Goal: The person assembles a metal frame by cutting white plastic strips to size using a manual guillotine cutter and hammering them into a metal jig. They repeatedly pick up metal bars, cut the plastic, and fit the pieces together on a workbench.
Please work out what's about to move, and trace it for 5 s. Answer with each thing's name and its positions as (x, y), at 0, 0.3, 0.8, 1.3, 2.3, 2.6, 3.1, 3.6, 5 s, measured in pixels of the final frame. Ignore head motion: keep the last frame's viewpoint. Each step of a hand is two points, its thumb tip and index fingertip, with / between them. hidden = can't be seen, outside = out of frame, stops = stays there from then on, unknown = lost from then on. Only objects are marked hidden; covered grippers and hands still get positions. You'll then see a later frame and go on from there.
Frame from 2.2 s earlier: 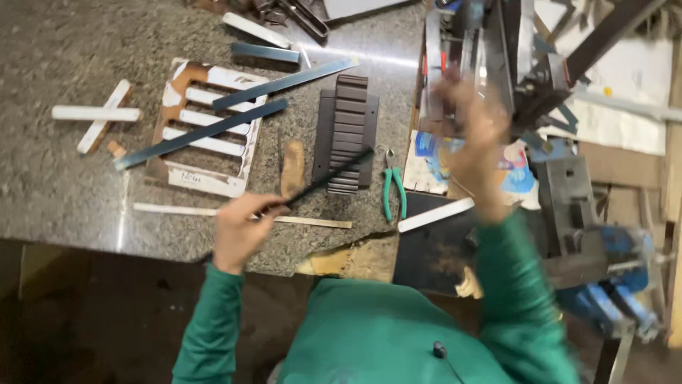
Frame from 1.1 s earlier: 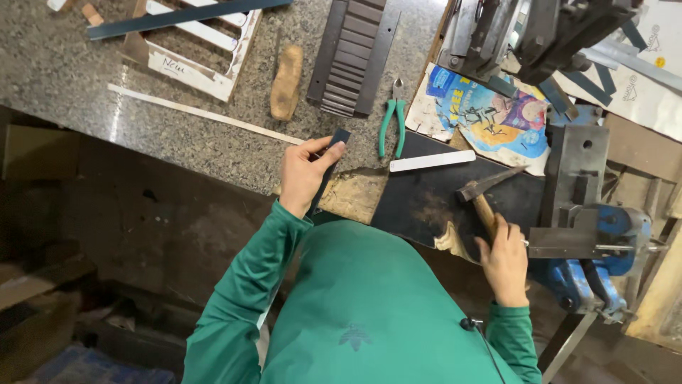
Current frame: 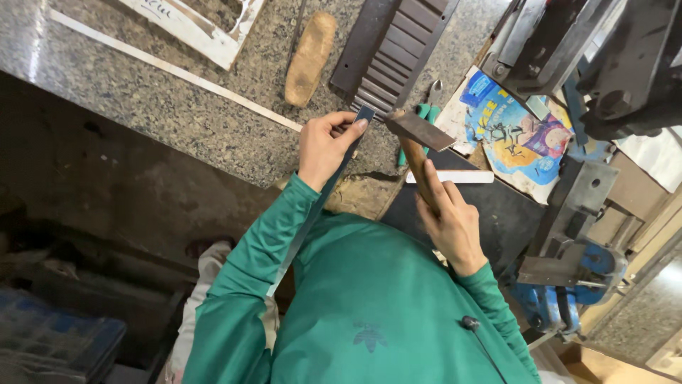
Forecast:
long dark steel strip: (318, 205) (318, 205) (319, 207) (316, 205) (318, 211) (318, 211) (345, 224) (471, 374) (343, 171)
wooden-handled hammer: (420, 171) (403, 161) (395, 156) (380, 156) (358, 148) (432, 189) (501, 276) outside (517, 272)
left hand: (364, 122)/(359, 122) (365, 122)/(362, 119) (365, 121)/(360, 119) (364, 121)/(359, 117) (362, 122)/(356, 117) (363, 122)/(358, 122) (385, 167)/(387, 165) outside/(465, 360) (366, 158)/(367, 157)
right hand: (419, 198)/(429, 160) (415, 189)/(421, 153) (415, 187)/(420, 152) (411, 184)/(415, 149) (403, 176)/(405, 136) (443, 211)/(464, 173) (476, 268)/(495, 248) (431, 237)/(438, 214) (466, 238)/(491, 220)

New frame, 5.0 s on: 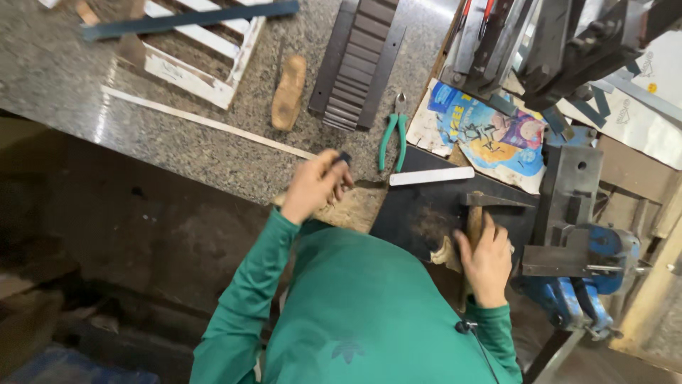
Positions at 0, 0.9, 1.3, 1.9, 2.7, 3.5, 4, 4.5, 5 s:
long dark steel strip: (328, 181) (314, 212) (312, 210) (310, 211) (308, 215) (335, 165) (306, 230) (323, 249) (327, 240)
wooden-handled hammer: (474, 233) (387, 164) (356, 139) (352, 139) (347, 139) (485, 253) (498, 249) (497, 257) (497, 257)
white rounded template bar: (432, 176) (432, 176) (432, 176) (432, 176) (432, 176) (432, 176) (432, 176) (436, 176) (445, 211)
left hand: (345, 167)/(348, 167) (342, 135)/(349, 139) (340, 131)/(348, 135) (338, 130)/(347, 131) (336, 131)/(344, 133) (357, 146)/(362, 155) (399, 174)/(384, 190) (398, 183)/(378, 216) (411, 194)/(391, 212)
right hand: (457, 233)/(478, 214) (411, 202)/(418, 164) (391, 177)/(386, 140) (385, 172)/(376, 136) (373, 166)/(362, 133) (473, 267)/(492, 240) (483, 266)/(497, 253) (447, 190)/(458, 169) (445, 228)/(458, 223)

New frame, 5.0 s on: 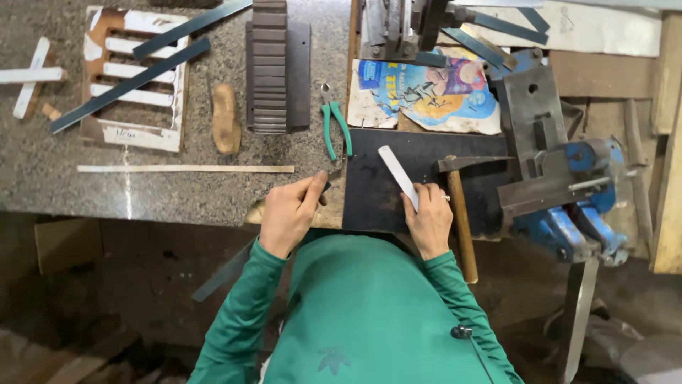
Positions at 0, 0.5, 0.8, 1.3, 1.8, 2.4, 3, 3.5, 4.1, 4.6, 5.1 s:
long dark steel strip: (259, 243) (226, 211) (228, 200) (256, 227) (266, 255) (256, 250) (247, 244) (252, 226) (257, 220) (248, 231) (253, 222)
white rounded template bar: (402, 179) (396, 174) (397, 175) (392, 168) (382, 168) (388, 158) (400, 154) (403, 148) (397, 143) (388, 180) (392, 170)
left hand: (321, 175)/(321, 198) (315, 181)/(301, 189) (317, 183)/(302, 188) (350, 190)/(336, 211) (347, 199)/(331, 225) (333, 194)/(331, 200) (337, 196)/(332, 195) (355, 207)/(341, 204) (359, 217)/(338, 214) (351, 205)/(332, 220) (347, 205)/(349, 208)
right hand: (404, 194)/(414, 185) (393, 201)/(405, 183) (390, 200)/(406, 185) (400, 202)/(410, 185) (411, 192)/(408, 174) (386, 178)/(378, 155) (382, 195)/(387, 166) (438, 207)/(439, 185) (376, 183)/(396, 156) (412, 192)/(405, 173) (382, 192)/(380, 171)

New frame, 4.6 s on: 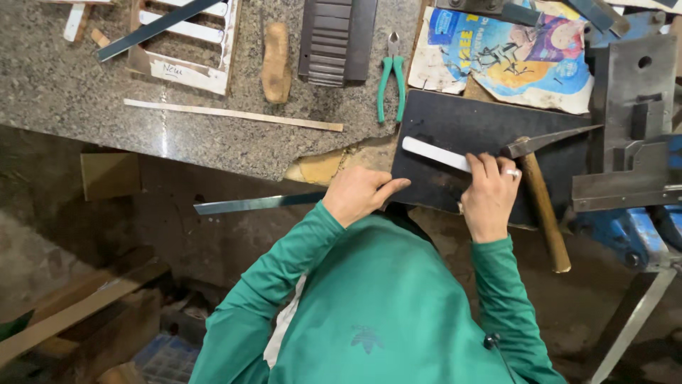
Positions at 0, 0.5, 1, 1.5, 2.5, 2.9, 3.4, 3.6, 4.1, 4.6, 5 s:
long dark steel strip: (294, 199) (300, 190) (305, 191) (326, 180) (355, 168) (357, 168) (348, 170) (349, 169) (340, 172) (347, 170) (350, 166)
white rounded template bar: (448, 158) (455, 147) (462, 144) (468, 141) (460, 135) (459, 135) (449, 146) (452, 141) (464, 137) stops
left hand: (405, 184)/(382, 196) (400, 183)/(401, 186) (399, 182)/(399, 170) (402, 184)/(412, 168) (420, 184)/(435, 178) (415, 186)/(436, 175) (410, 193)/(434, 184) (405, 193)/(431, 182) (402, 194)/(426, 182) (403, 191)/(425, 181) (409, 186)/(431, 174)
right hand: (475, 175)/(470, 152) (440, 171)/(442, 147) (434, 186)/(447, 159) (440, 187)/(449, 158) (443, 190)/(448, 166) (444, 191)/(446, 167) (435, 197)/(440, 174) (429, 198)/(448, 170) (432, 196)/(447, 161) (434, 194)/(448, 165) (431, 196)/(445, 167)

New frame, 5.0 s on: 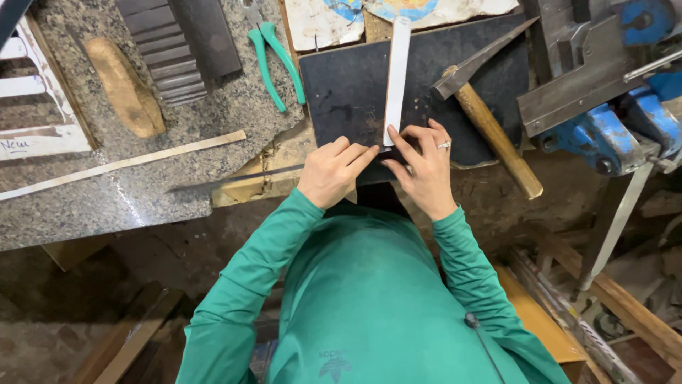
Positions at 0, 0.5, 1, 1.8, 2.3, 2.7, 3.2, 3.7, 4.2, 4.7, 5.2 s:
long dark steel strip: (279, 171) (276, 170) (277, 169) (435, 101) (482, 41) (477, 44) (482, 44) (485, 45) (478, 46) (475, 44) (469, 46)
white rounded template bar: (396, 82) (393, 86) (393, 87) (384, 45) stops
long steel lever of the blue press: (614, 227) (614, 227) (614, 227) (614, 227) (582, 228) (563, 215) (561, 226) (559, 215) (552, 218) stops
left hand: (355, 166)/(374, 147) (354, 163)/(374, 148) (354, 167)/(377, 148) (498, 79)/(524, 56) outside outside outside outside outside outside outside
right hand: (385, 164)/(389, 130) (391, 153)/(386, 128) (389, 152)/(385, 130) (559, 234)/(604, 233) (574, 278)/(588, 285) (556, 259)/(569, 264) (557, 273)/(570, 274) (559, 267)/(577, 265) (550, 265)/(562, 265) (553, 265)/(568, 263) (553, 266)/(568, 262)

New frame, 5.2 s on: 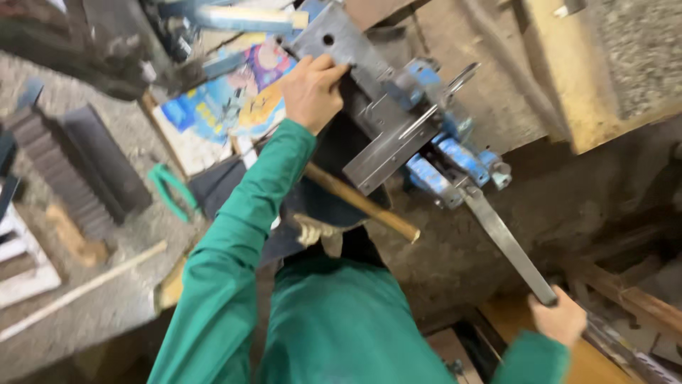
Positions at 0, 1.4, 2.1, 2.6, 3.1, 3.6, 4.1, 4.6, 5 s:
long dark steel strip: (317, 137) (315, 121) (304, 78) (185, 173) (129, 245) (175, 235) (190, 210) (186, 208) (151, 263)
white rounded template bar: (252, 159) (252, 159) (252, 159) (257, 164) (262, 168) (242, 188) (247, 205) (244, 203) (195, 227)
long steel lever of the blue press: (509, 245) (526, 236) (552, 230) (524, 217) (542, 234) stops
left hand: (333, 83)/(342, 71) (335, 70)/(350, 54) (339, 54)/(347, 44) (269, 150)/(283, 135) (200, 237)/(202, 226) (249, 237)/(250, 224) (256, 212)/(256, 198) (254, 212)/(253, 200) (112, 288)/(59, 255)
right hand: (538, 299)/(555, 292) (546, 296)/(563, 292) (535, 275)/(556, 269) (518, 265)/(541, 261) (264, 222)/(263, 190) (279, 225)/(259, 191) (288, 210)/(274, 194) (282, 210)/(273, 191) (224, 248)/(219, 196)

